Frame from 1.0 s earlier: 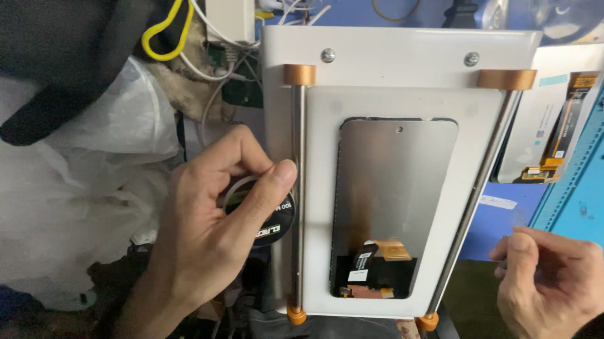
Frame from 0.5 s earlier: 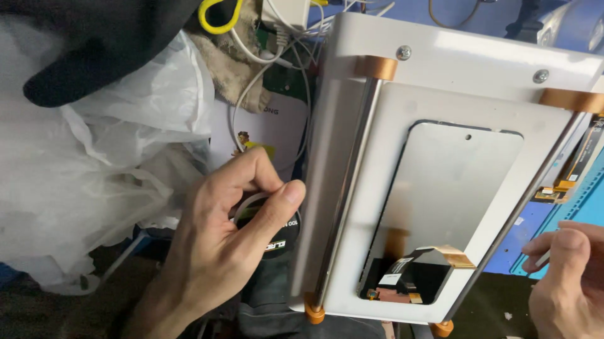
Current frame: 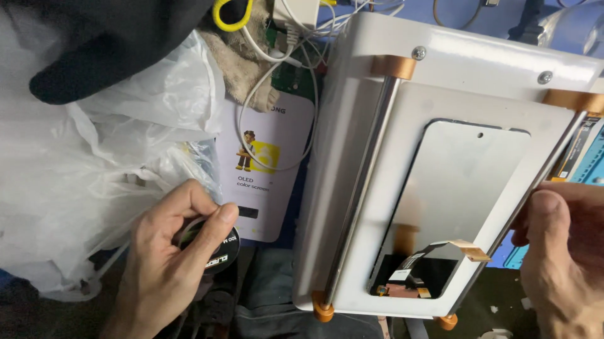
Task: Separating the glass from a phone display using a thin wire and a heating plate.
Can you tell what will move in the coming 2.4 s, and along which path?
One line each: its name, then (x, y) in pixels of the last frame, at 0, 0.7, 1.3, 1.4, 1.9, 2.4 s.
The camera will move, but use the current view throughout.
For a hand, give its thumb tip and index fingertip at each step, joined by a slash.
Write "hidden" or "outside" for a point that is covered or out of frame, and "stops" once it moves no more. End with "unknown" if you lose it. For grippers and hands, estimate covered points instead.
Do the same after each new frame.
black spool of cutting wire: (209, 245) (214, 241) (304, 230) (313, 237) (289, 222) (287, 179)
left hand: (232, 209)/(208, 241) (230, 200)/(217, 221) (326, 187)/(300, 216) (340, 203)/(312, 229) (306, 189)/(291, 204) (300, 171)/(298, 150)
right hand: (547, 191)/(521, 201) (535, 212)/(536, 214) (539, 267)/(524, 275) (561, 306)/(539, 300) (549, 267)/(543, 261) (547, 270)/(550, 273)

